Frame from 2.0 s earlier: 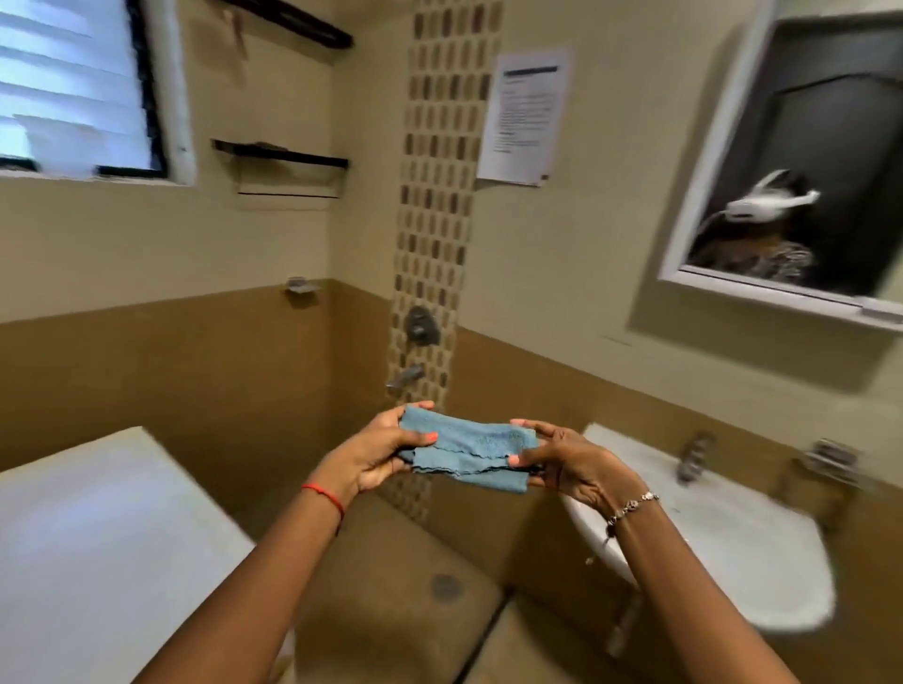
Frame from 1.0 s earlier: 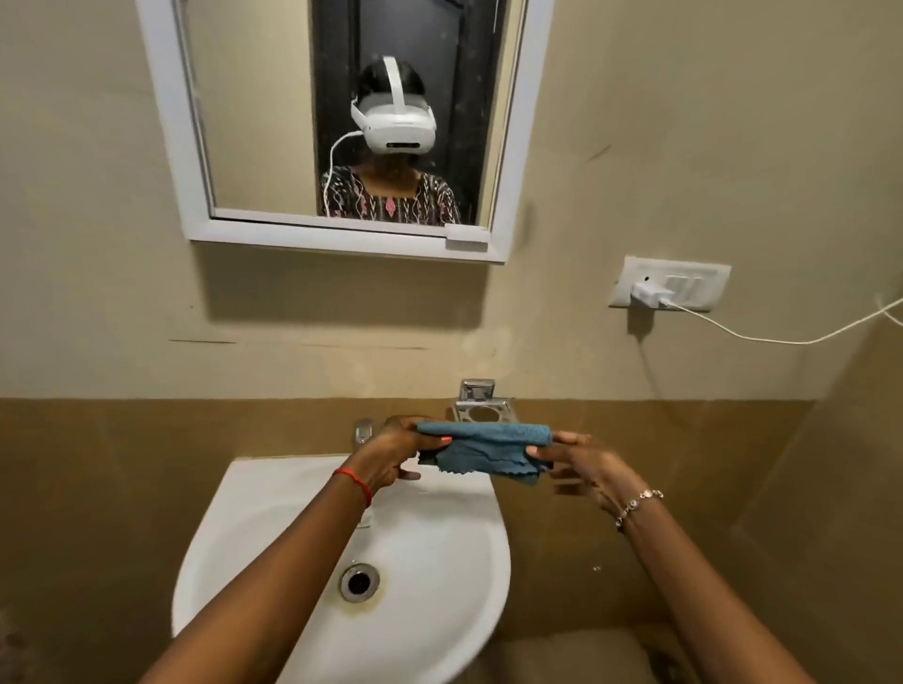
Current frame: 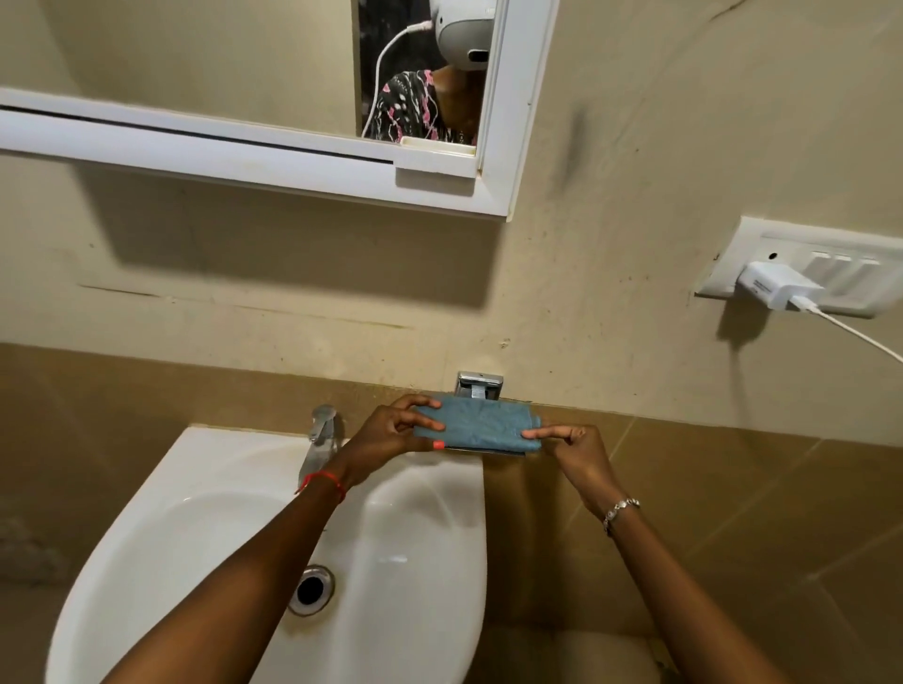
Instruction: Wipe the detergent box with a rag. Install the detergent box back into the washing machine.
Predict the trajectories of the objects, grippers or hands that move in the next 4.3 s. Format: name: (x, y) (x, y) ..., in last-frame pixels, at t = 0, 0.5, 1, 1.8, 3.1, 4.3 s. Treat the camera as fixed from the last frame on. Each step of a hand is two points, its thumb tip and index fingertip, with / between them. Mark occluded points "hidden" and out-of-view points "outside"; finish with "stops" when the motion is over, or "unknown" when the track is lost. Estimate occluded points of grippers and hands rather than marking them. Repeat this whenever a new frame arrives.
blue cloth: (478, 423) (469, 426) (501, 431) hidden hidden hidden
left hand: (438, 444)/(446, 428) (439, 435)/(432, 396) (307, 452)/(288, 390) unknown
right hand: (538, 441)/(526, 432) (497, 442)/(508, 406) (393, 390)/(418, 365) unknown

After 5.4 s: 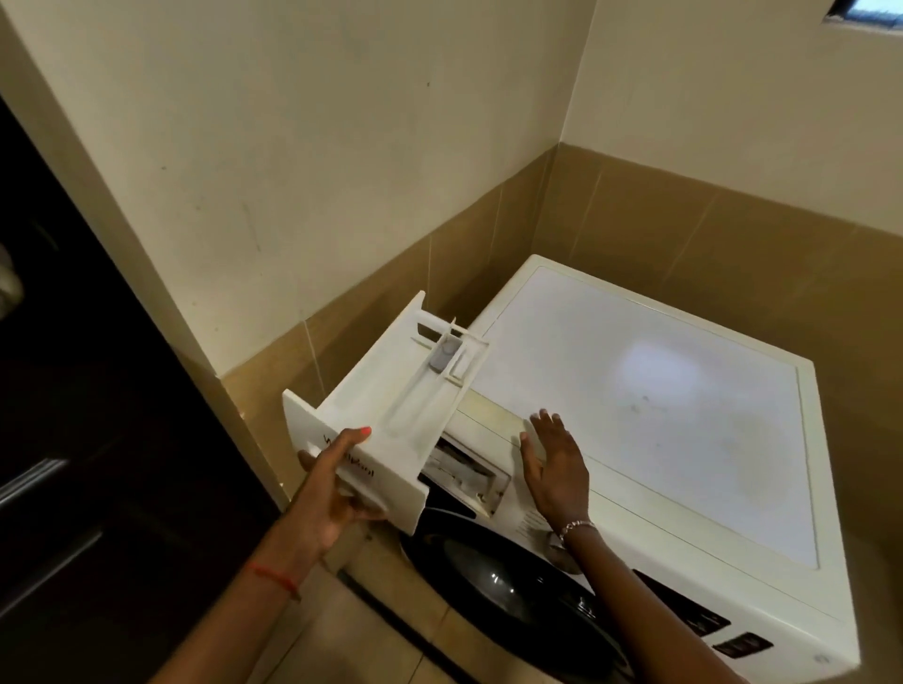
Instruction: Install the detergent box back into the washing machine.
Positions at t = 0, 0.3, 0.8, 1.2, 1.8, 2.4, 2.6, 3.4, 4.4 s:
white detergent drawer: (391, 409) (392, 463) (380, 532) (382, 555) (385, 545) (390, 533) (391, 531) (412, 512) (441, 484)
left hand: (374, 434)/(361, 432) (361, 507)/(346, 489) (340, 609)/(339, 568) (338, 624)/(328, 587) (343, 609)/(336, 570) (352, 580)/(351, 557) (358, 568)/(349, 553) (395, 540)/(366, 525) (437, 473)/(413, 470)

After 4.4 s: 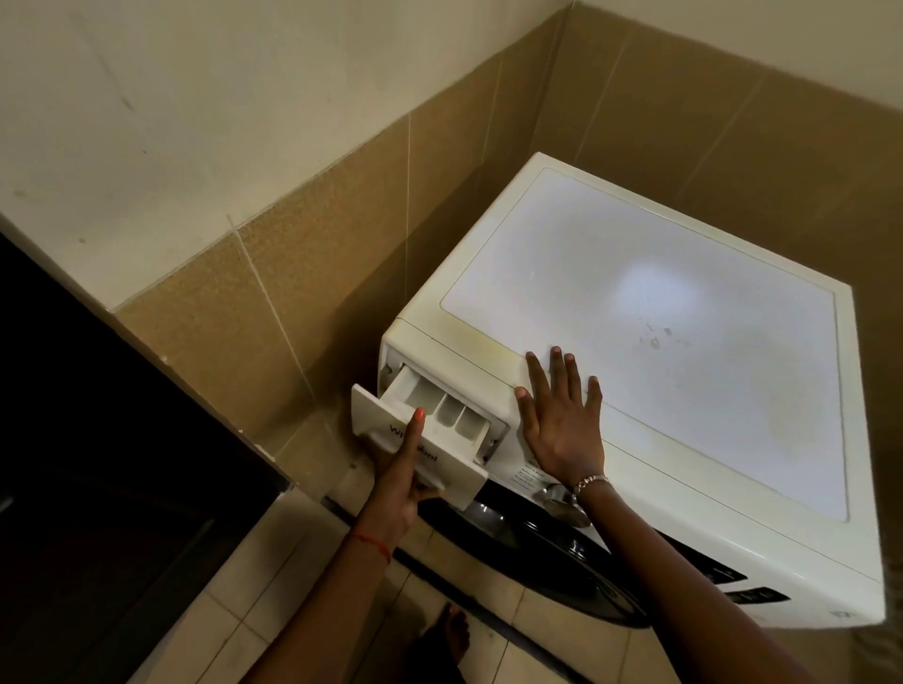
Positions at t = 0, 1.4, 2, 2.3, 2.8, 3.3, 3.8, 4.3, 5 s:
white detergent drawer: (426, 429) (442, 408) (443, 412) (443, 412) (423, 437) (405, 460) (408, 458) (433, 426) (444, 413)
left hand: (421, 421)/(394, 417) (438, 379)/(410, 388) (434, 385)/(432, 386) (432, 384)/(432, 384) (396, 441)/(395, 428) (364, 490)/(372, 472) (364, 476)/(383, 461) (410, 408)/(422, 401) (424, 382)/(439, 378)

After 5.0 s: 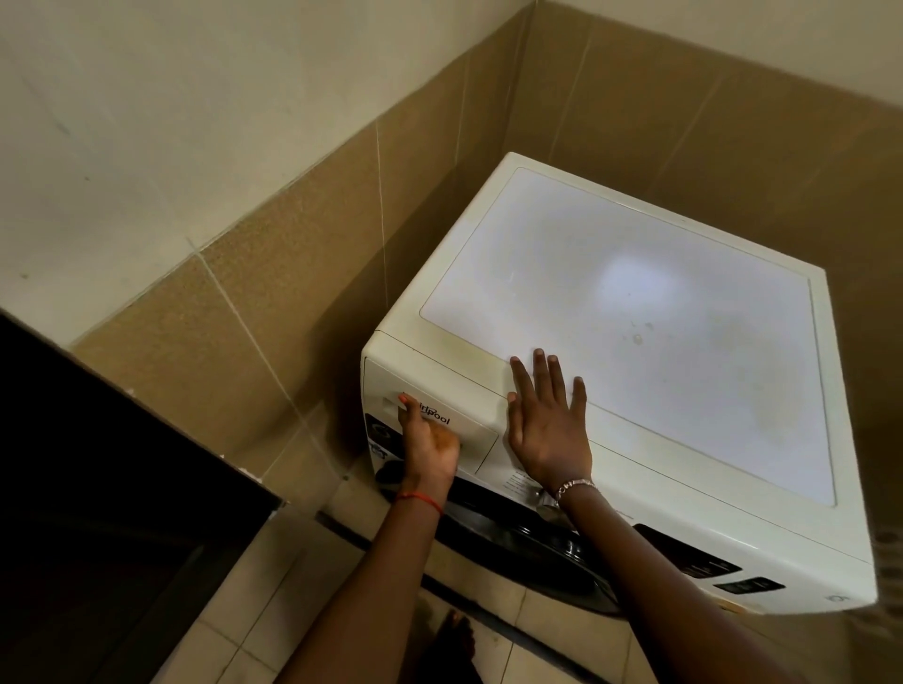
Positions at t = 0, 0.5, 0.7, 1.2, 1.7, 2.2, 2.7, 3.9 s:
white detergent drawer: (432, 423) (416, 444) (403, 461) (389, 481) (395, 478) (412, 451) (419, 431) (429, 420)
left hand: (409, 393)/(425, 387) (387, 439)/(397, 428) (365, 473)/(380, 458) (343, 506)/(364, 486) (355, 497)/(370, 478) (381, 446)/(396, 439) (394, 422)/(404, 416) (409, 388)/(422, 379)

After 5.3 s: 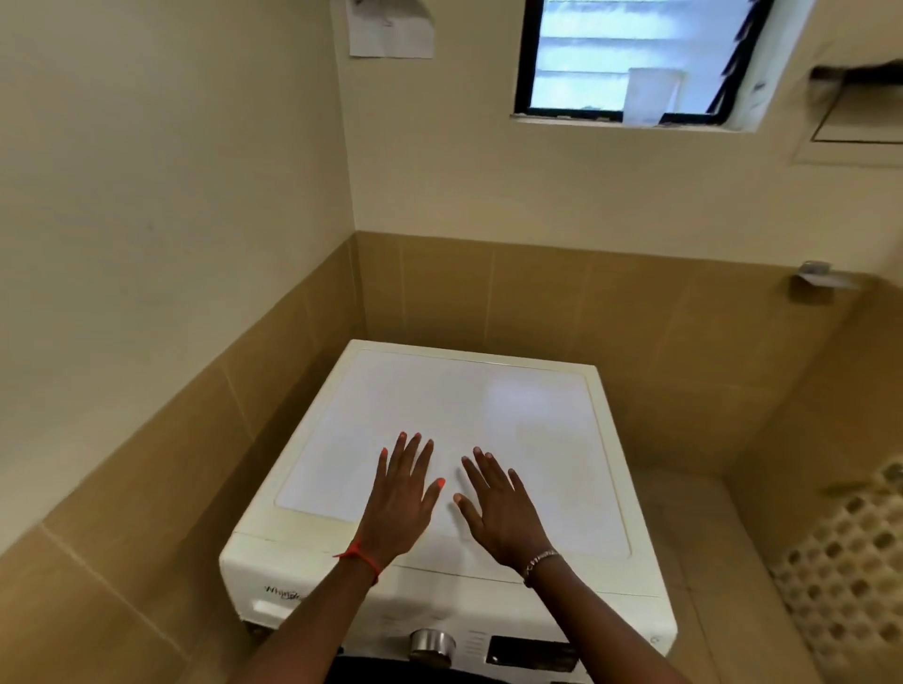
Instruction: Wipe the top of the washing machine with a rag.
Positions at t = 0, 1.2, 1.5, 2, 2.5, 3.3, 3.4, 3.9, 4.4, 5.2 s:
left hand: (440, 473)/(429, 433) (826, 429)/(806, 391) outside outside outside/(895, 176) outside outside outside (901, 68)/(889, 69) outside
right hand: (461, 497)/(463, 448) (879, 458)/(857, 424) outside outside outside outside outside (901, 75)/(897, 59) outside outside

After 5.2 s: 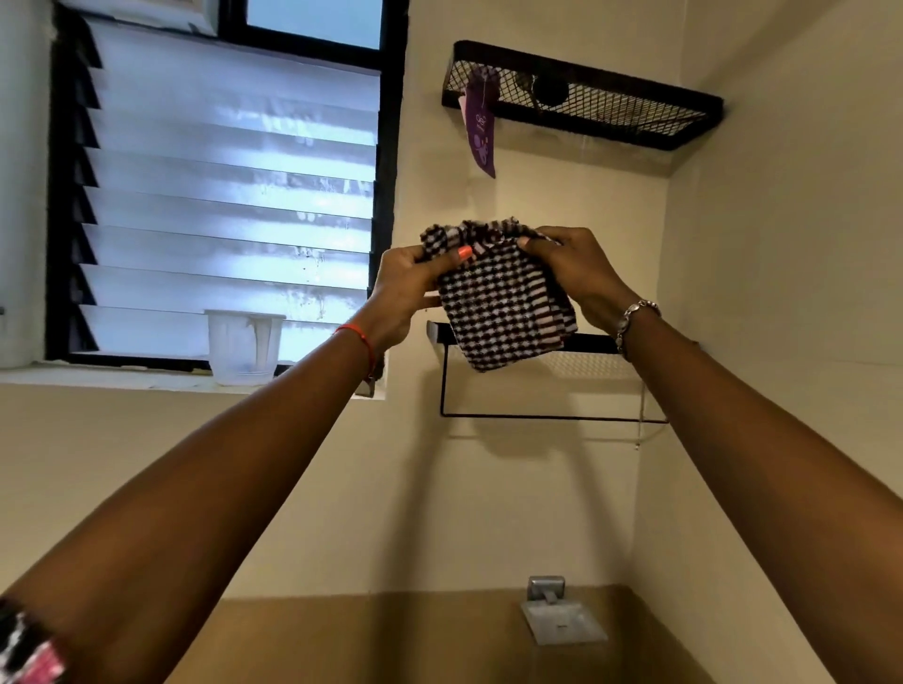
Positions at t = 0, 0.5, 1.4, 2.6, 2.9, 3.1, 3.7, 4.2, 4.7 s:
checkered cloth: (499, 293) (441, 566) hidden hidden hidden hidden hidden hidden hidden
left hand: (464, 255)/(458, 252) (396, 448)/(406, 497) unknown
right hand: (521, 239)/(512, 255) (469, 494)/(459, 503) unknown

